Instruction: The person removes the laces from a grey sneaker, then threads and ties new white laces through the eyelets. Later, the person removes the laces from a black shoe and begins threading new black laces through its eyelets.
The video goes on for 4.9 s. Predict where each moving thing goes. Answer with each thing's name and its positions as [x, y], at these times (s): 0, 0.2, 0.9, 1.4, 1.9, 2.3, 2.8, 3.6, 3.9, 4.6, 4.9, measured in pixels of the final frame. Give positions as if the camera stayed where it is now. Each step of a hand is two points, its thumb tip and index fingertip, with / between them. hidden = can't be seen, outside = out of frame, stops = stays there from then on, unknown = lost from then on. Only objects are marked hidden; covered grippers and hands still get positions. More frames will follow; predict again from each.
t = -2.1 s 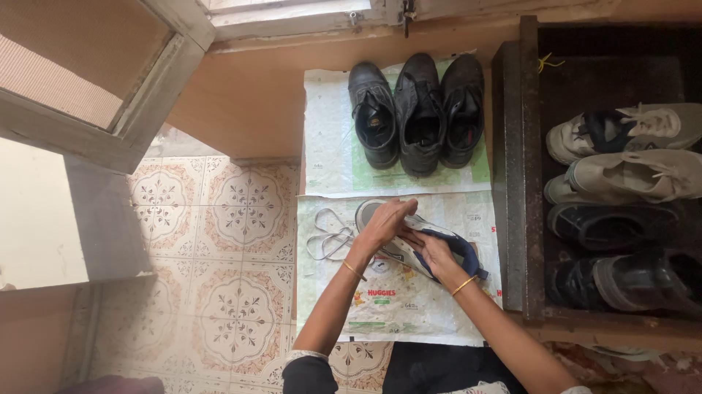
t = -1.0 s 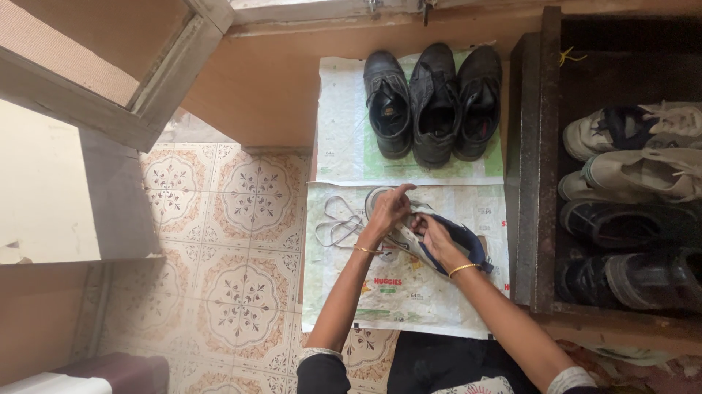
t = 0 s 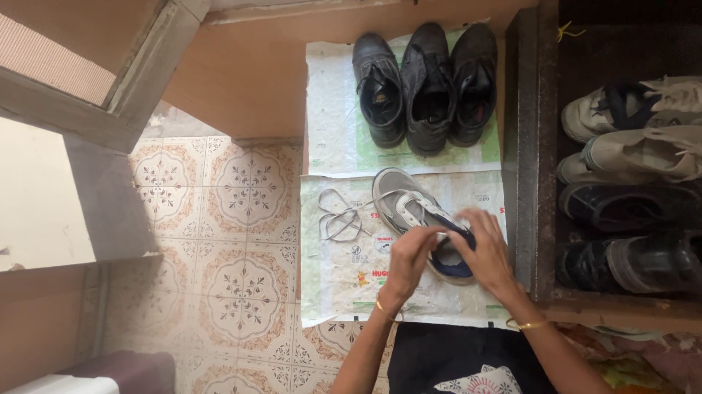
grey and navy sneaker: [423, 223] [414, 222] [405, 207] [403, 208] [400, 210] [405, 207] [406, 212] [400, 218] stops
white shoelace: [373, 213] [363, 214] [362, 209] [360, 208] [360, 210] [374, 203] [372, 201] [379, 227] [403, 204] [384, 213] [369, 214]
left hand: [435, 238]/[441, 228] [419, 238]/[422, 228] [425, 216]/[425, 214] [431, 219]/[432, 218] [433, 215]/[430, 213] [421, 229]/[425, 201] [417, 236]/[395, 205] [341, 207]/[338, 191] [319, 194]/[314, 182] [340, 219]/[325, 202] [413, 247]/[421, 229]
right hand: [455, 235]/[461, 219] [438, 226]/[435, 206] [439, 214]/[440, 201] [444, 217]/[437, 204] [447, 216]/[438, 210] [484, 178]/[481, 174] [527, 160]/[539, 146] [416, 228]/[406, 232] [513, 211]/[507, 205] [431, 218]/[420, 217] [422, 205]/[397, 215]

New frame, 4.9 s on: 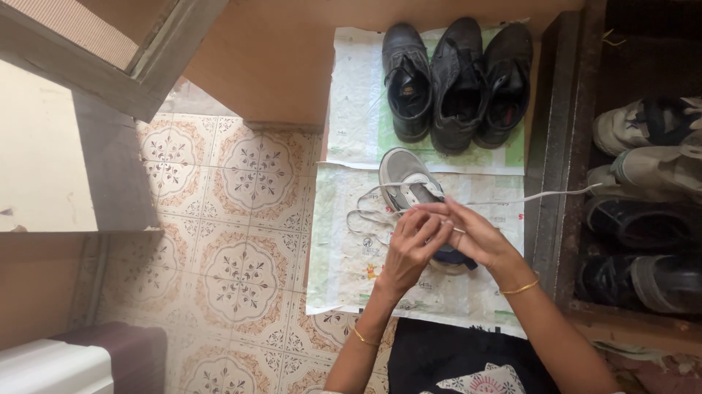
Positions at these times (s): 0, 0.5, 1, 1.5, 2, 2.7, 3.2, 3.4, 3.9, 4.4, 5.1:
grey and navy sneaker: [423, 209] [426, 209] [426, 208] [425, 212] [424, 202] [404, 205] stops
white shoelace: [393, 204] [399, 189] [403, 189] [398, 191] [412, 192] [390, 187] [409, 201] [415, 199] [398, 185] [408, 221] [402, 191]
left hand: [437, 240]/[447, 222] [377, 201]/[377, 194] [399, 208]/[406, 197] [419, 220]/[413, 201] [407, 221]/[403, 209] [403, 218]/[394, 202] [398, 211]/[391, 200] [399, 212]/[391, 200] [401, 211]/[394, 203] [390, 211]/[383, 200] [405, 216]/[394, 200]
right hand: [448, 198]/[420, 207] [435, 225]/[431, 211] [422, 207]/[413, 197] [416, 198]/[416, 198] [456, 209]/[451, 209] [407, 200]/[407, 194] [459, 243]/[470, 250] [493, 232]/[501, 253] [406, 201]/[410, 192] [445, 289]/[464, 287] [402, 194]/[407, 196]

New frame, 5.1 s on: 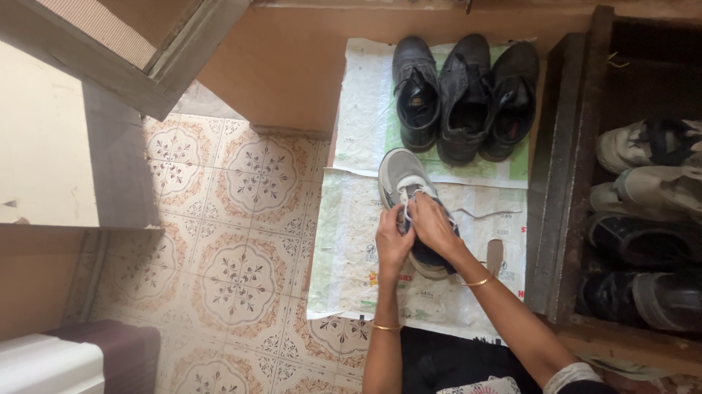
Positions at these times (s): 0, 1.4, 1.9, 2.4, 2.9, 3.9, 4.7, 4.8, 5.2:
grey and navy sneaker: [417, 211] [433, 215] [438, 213] [437, 214] [430, 220] [434, 220] [441, 223] stops
white shoelace: [410, 197] [424, 201] [429, 201] [432, 202] [428, 209] [432, 222] [460, 220] [459, 217] [433, 208]
left hand: [412, 222]/[402, 205] [420, 193]/[413, 196] [422, 190]/[422, 186] [428, 192]/[423, 177] [428, 205]/[420, 201] [441, 250]/[422, 236] [433, 221]/[433, 213] [446, 223]/[447, 212] [453, 245]/[455, 218]
right hand: [411, 200]/[414, 202] [425, 211]/[433, 215] [432, 213]/[438, 216] [432, 221]/[439, 224] [436, 222]/[444, 223] [433, 225]/[441, 231] [481, 242]/[473, 213] [478, 241]/[468, 226] [463, 236]/[447, 235]

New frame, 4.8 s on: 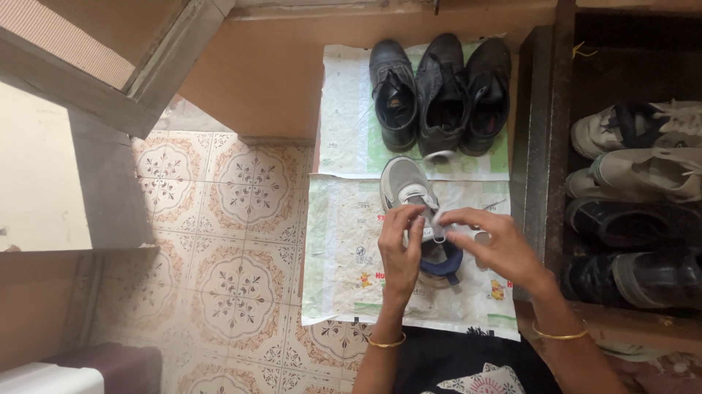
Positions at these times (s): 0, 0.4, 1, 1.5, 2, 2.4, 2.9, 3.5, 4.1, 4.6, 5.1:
grey and navy sneaker: [421, 220] [421, 220] [421, 220] [418, 217] [419, 215] [425, 210] [375, 218] [367, 224] [366, 217] [366, 225] [367, 226]
white shoelace: [433, 213] [407, 206] [412, 208] [422, 202] [424, 196] [427, 203] [394, 210] [428, 200] [387, 211] [394, 233] [392, 231]
left hand: [420, 220]/[421, 209] [428, 241]/[429, 215] [410, 224]/[408, 220] [422, 205]/[422, 203] [429, 197]/[429, 196] [408, 231]/[402, 202] [352, 235]/[355, 206] [338, 244]/[338, 233] [367, 234]/[366, 230] [373, 228]/[378, 222] [373, 219]/[376, 215]
right hand: [453, 235]/[444, 221] [438, 232]/[422, 232] [438, 219]/[437, 193] [442, 201]/[437, 192] [445, 195]/[436, 194] [452, 188]/[449, 187] [483, 169]/[474, 164] [550, 146]/[550, 162] [394, 204]/[392, 204] [364, 209]/[362, 207] [362, 211]/[362, 205]

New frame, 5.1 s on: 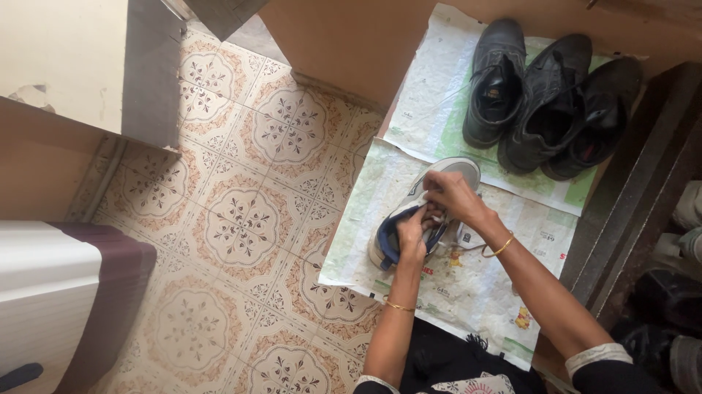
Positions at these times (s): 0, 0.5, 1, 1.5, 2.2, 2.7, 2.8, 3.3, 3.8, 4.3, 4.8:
white shoelace: [446, 224] [452, 220] [452, 217] [431, 208] [448, 209] [460, 205] [462, 208] [439, 209] [383, 223] [430, 204] [432, 203]
left hand: [427, 206]/[431, 203] [419, 224]/[420, 226] [444, 212]/[430, 218] [356, 237]/[363, 246] [426, 215]/[421, 217] [403, 206]/[403, 211] [407, 207]/[405, 212] [416, 216]/[420, 211] [313, 247]/[316, 248] [429, 210]/[421, 220] [423, 210]/[419, 217]
right hand: [428, 195]/[429, 189] [441, 167]/[441, 186] [463, 187]/[453, 181] [470, 187]/[457, 181] [458, 223]/[460, 215] [536, 198]/[529, 211] [530, 204]/[521, 210] [465, 189]/[444, 172] [465, 183]/[447, 173] [446, 204]/[447, 192] [442, 197]/[448, 196]

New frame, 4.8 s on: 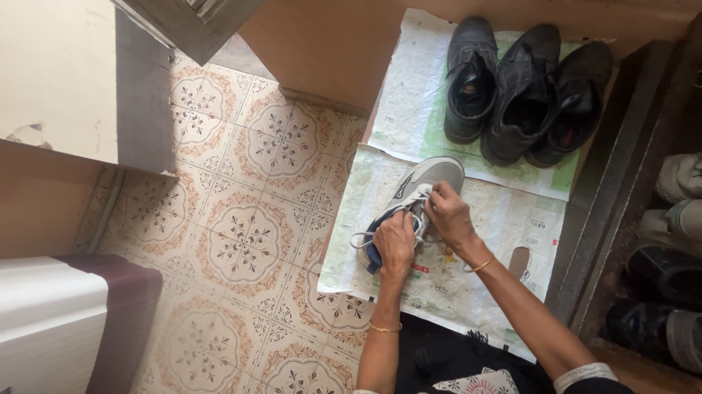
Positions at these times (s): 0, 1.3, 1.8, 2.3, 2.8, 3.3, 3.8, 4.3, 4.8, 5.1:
white shoelace: [417, 204] [418, 202] [417, 213] [420, 218] [419, 206] [410, 223] [399, 237] [410, 225] [386, 238] [406, 224]
left hand: [409, 211]/[406, 219] [412, 211]/[409, 221] [414, 212]/[411, 220] [418, 214]/[414, 221] [410, 215]/[407, 227] [416, 260]/[400, 243] [356, 213]/[357, 209] [384, 231]/[387, 212] [338, 231]/[331, 210] [423, 263]/[434, 250]
right hand: [426, 197]/[432, 196] [429, 211]/[431, 195] [417, 203]/[423, 201] [413, 198]/[422, 197] [433, 179]/[425, 169] [463, 195]/[452, 188] [434, 247]/[429, 246] [434, 226]/[428, 228] [425, 269]/[415, 271] [442, 224]/[410, 234]

